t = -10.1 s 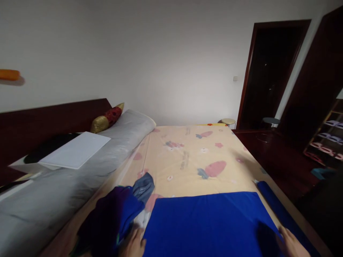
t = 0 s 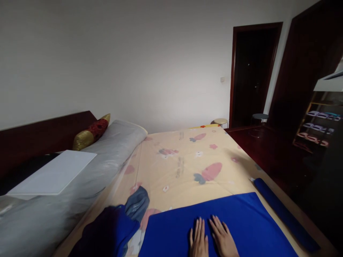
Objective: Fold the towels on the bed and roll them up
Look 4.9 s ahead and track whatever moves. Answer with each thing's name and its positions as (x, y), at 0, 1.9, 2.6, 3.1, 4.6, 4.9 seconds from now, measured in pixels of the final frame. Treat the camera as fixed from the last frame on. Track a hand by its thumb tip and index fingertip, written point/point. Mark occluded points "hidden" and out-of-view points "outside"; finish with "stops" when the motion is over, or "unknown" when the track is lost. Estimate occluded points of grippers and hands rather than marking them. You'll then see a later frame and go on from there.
blue towel: (212, 228) (212, 235) (210, 222) (211, 226) (209, 221) (210, 228)
left hand: (204, 237)/(204, 221) (210, 204)/(207, 202) (208, 203)/(205, 201) (186, 183)/(186, 185) outside outside
right hand: (220, 235)/(215, 221) outside/(201, 248) unknown

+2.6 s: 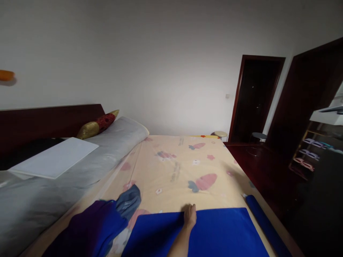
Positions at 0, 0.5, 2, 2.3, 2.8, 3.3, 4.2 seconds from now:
blue towel: (198, 233) (200, 232) (198, 229) (198, 238) (199, 238) (199, 242) (197, 220)
left hand: (199, 213)/(196, 210) (182, 187)/(181, 189) outside outside outside/(196, 249) outside/(183, 249) (192, 225)/(197, 209)

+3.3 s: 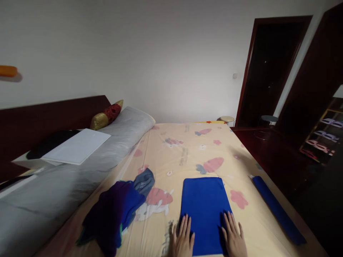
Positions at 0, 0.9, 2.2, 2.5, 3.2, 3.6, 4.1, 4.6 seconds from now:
blue towel: (207, 213) (205, 196) hidden (206, 210) stops
left hand: (191, 232)/(193, 218) (201, 200)/(205, 187) unknown
right hand: (221, 230)/(223, 214) (205, 200)/(203, 191) unknown

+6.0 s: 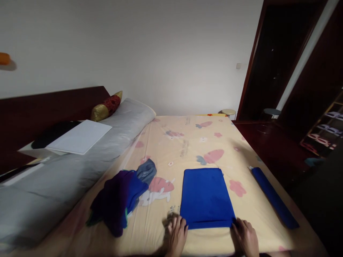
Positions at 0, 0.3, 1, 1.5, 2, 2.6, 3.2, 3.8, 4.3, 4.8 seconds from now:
blue towel: (206, 197) (206, 197) (207, 197) (207, 198) (206, 197) (206, 197) (207, 204) stops
left hand: (183, 226)/(186, 222) (194, 232)/(201, 224) (200, 239)/(206, 224) (185, 231)/(191, 220) (179, 229)/(185, 224) (177, 229)/(184, 225) (178, 233)/(183, 228) (195, 232)/(198, 225) (198, 230)/(204, 222) (190, 232)/(198, 218)
right hand: (234, 225)/(236, 221) (233, 223)/(235, 220) (210, 241)/(207, 222) (232, 231)/(229, 219) (237, 232)/(230, 223) (235, 225)/(230, 220) (241, 233)/(236, 225) (224, 232)/(224, 229) (218, 231)/(211, 223) (220, 234)/(213, 222)

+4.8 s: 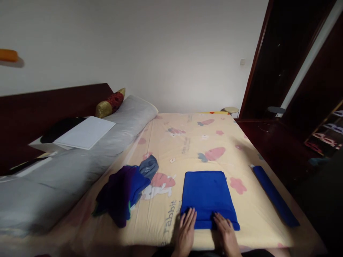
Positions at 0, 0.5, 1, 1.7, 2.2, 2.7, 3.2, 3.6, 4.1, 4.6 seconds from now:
left hand: (190, 225)/(198, 213) (197, 220)/(201, 208) (188, 213)/(192, 203) (196, 210)/(199, 198) (204, 212)/(207, 200) (187, 212)/(188, 200) (185, 231)/(192, 221) (181, 230)/(192, 220) (180, 222)/(182, 219) (196, 221)/(204, 211)
right hand: (219, 228)/(213, 217) (215, 223)/(213, 210) (220, 212)/(218, 204) (212, 209)/(212, 198) (206, 212)/(204, 200) (223, 208)/(224, 197) (231, 223)/(228, 216) (233, 230)/(227, 221) (234, 219)/(233, 219) (214, 223)/(208, 212)

